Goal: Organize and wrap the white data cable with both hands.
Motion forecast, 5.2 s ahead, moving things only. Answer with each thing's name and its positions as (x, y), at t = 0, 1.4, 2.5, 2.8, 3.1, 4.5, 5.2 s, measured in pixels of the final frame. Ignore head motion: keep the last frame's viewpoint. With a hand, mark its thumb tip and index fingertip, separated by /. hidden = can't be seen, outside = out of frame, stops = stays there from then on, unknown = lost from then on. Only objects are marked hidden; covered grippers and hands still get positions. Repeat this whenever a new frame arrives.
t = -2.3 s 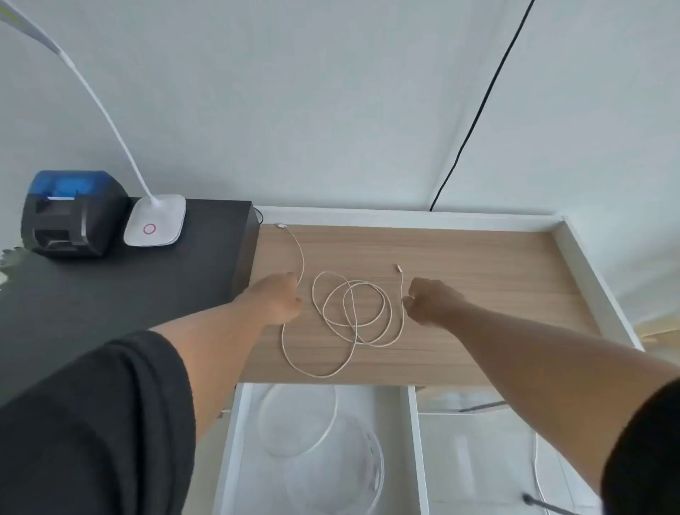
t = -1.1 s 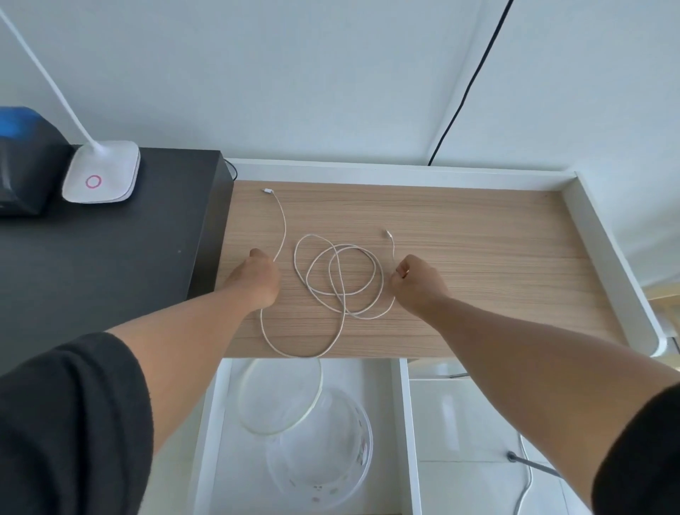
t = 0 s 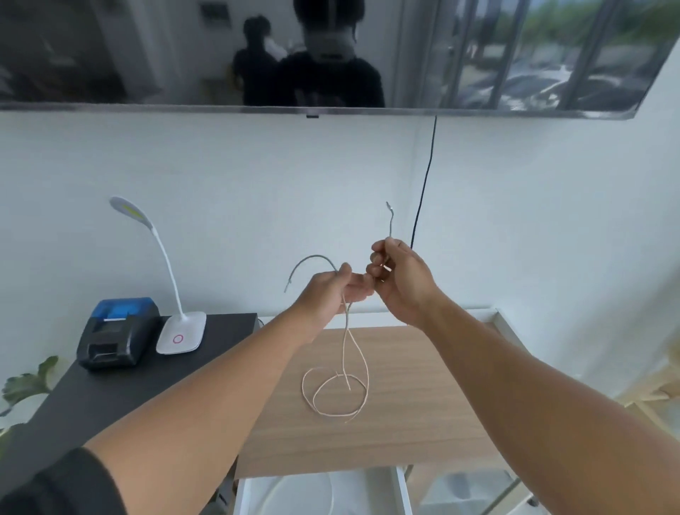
white data cable: (345, 356) (329, 192) (302, 224) (306, 225) (309, 227) (323, 147) (380, 263)
left hand: (346, 266)/(370, 286) (322, 24)/(352, 57) (306, 80)/(332, 104) (323, 80)/(345, 113) (317, 111)/(336, 141) (267, 169)/(269, 194) (355, 168)/(376, 187)
right hand: (385, 244)/(375, 250) (351, 83)/(385, 120) (332, 84)/(382, 92) (345, 63)/(390, 76) outside/(411, 1) (423, 111)/(462, 113) (413, 134)/(408, 135)

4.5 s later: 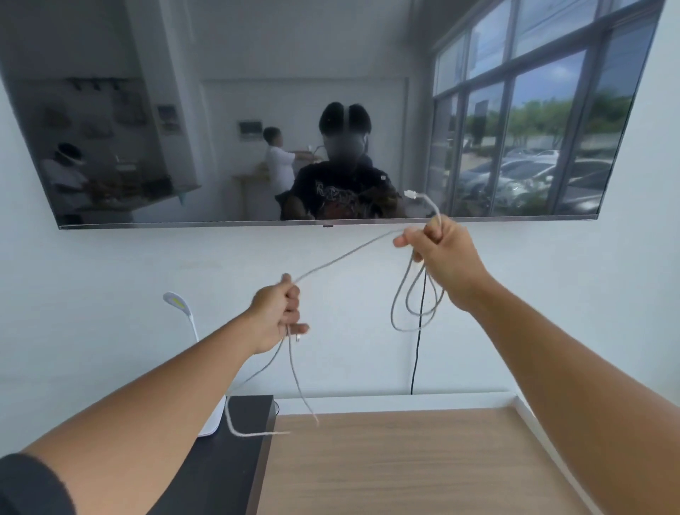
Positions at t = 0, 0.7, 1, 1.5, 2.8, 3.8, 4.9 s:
white data cable: (335, 262) (382, 353) (388, 367) (332, 385) (328, 373) (354, 390) (321, 373)
left hand: (291, 273)/(293, 295) (360, 274)/(378, 287) (376, 280)/(380, 303) (356, 314)/(351, 339) (344, 275)/(344, 298) (360, 339)/(352, 366) (348, 315)/(343, 337)
right hand: (409, 234)/(437, 238) (403, 249)/(399, 251) (435, 229)/(435, 235) (457, 238)/(462, 243) (421, 293)/(398, 292) (443, 198)/(442, 192) (425, 232)/(415, 230)

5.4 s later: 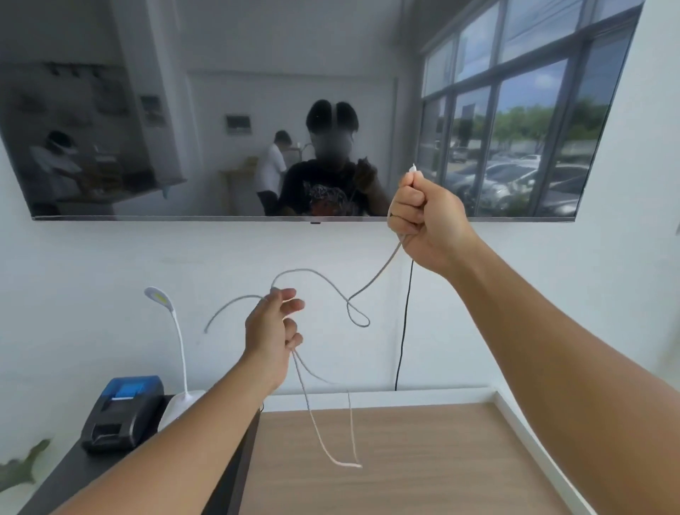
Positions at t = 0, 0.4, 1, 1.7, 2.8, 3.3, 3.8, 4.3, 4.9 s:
white data cable: (324, 319) (346, 274) (325, 323) (370, 329) (367, 286) (362, 259) (363, 188) (420, 210) (373, 228)
left hand: (278, 293)/(295, 297) (322, 311)/(322, 318) (228, 308)/(237, 292) (392, 257)/(387, 270) (349, 230)/(351, 242) (334, 274)/(328, 289) (357, 101)/(349, 118) (411, 217)/(400, 239) (386, 152)/(379, 178)
right hand: (410, 179)/(406, 184) (456, 96)/(486, 93) (450, 157)/(461, 161) (469, 142)/(466, 149) (488, 152)/(474, 143) (526, 93)/(541, 85) (463, 241)/(463, 254) (490, 97)/(464, 82) (419, 184)/(416, 216)

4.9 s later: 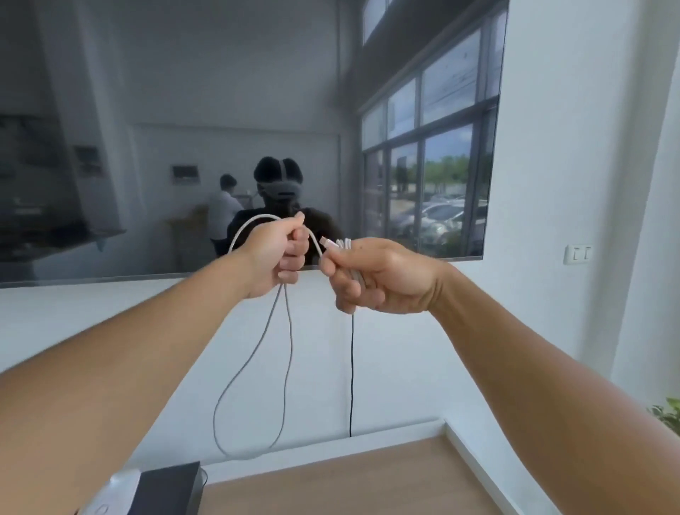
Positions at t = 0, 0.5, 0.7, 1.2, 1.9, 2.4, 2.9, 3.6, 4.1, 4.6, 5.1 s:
white data cable: (292, 285) (246, 367) (260, 360) (237, 389) (252, 396) (232, 392) (250, 344) (254, 340) (290, 345) (289, 320) (300, 317)
left hand: (304, 217)/(297, 240) (290, 288)/(290, 317) (277, 331)/(281, 356) (236, 345)/(223, 362) (245, 393)/(243, 419) (231, 354)/(221, 374) (234, 335)/(224, 364) (243, 371)/(236, 392) (289, 302)/(292, 317) (293, 397)/(284, 429) (240, 480)/(239, 478)
right hand: (325, 247)/(323, 274) (306, 310)/(278, 304) (285, 284)/(256, 285) (253, 350)/(259, 372) (275, 336)/(253, 333) (233, 390)/(238, 426) (278, 385)/(269, 383) (279, 261)/(271, 269) (275, 253)/(267, 266) (292, 225)/(285, 234) (301, 215)/(293, 225)

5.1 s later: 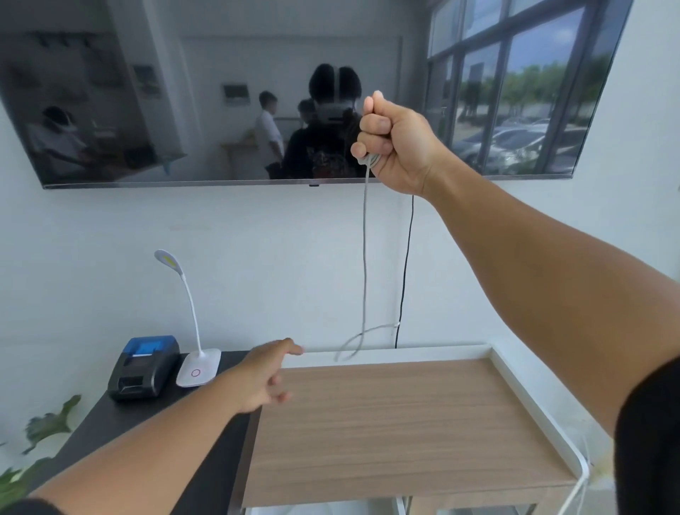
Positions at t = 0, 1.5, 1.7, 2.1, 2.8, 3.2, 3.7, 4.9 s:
white data cable: (365, 218) (352, 239) (354, 231) (331, 258) (358, 250) (340, 267) (350, 278) (369, 270)
left hand: (306, 358)/(304, 358) (316, 228)/(324, 250) (323, 291)/(328, 305) (307, 248)/(306, 261) (332, 292)/(346, 312) (323, 245)/(327, 259) (343, 258)/(353, 251) (347, 250)/(364, 253)
right hand: (373, 103)/(364, 111) (359, 219)/(334, 225) (368, 182)/(338, 193) (320, 222)/(303, 267) (356, 213)/(348, 223) (351, 239)/(359, 257) (364, 251)/(377, 265) (355, 240)/(371, 270)

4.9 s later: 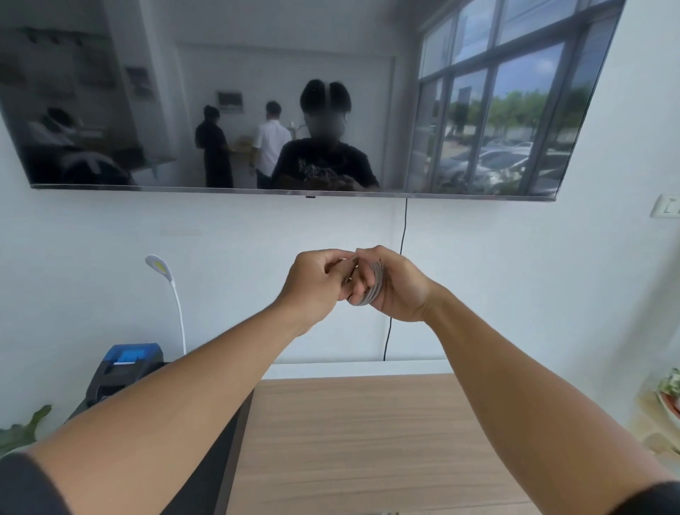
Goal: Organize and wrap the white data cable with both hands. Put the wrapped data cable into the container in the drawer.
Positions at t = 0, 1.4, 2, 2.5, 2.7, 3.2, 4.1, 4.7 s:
white data cable: (368, 282) (333, 276) (340, 289) (330, 332) (323, 364) (322, 497) outside outside
left hand: (346, 262)/(362, 266) (324, 261)/(329, 264) (331, 273)/(332, 273) (320, 316)/(323, 318) (314, 352)/(316, 352) (312, 482)/(310, 482) outside outside
right hand: (355, 253)/(370, 283) (340, 251)/(330, 273) (347, 262)/(335, 284) (335, 307)/(333, 317) (328, 345)/(329, 349) (330, 478)/(330, 468) outside outside

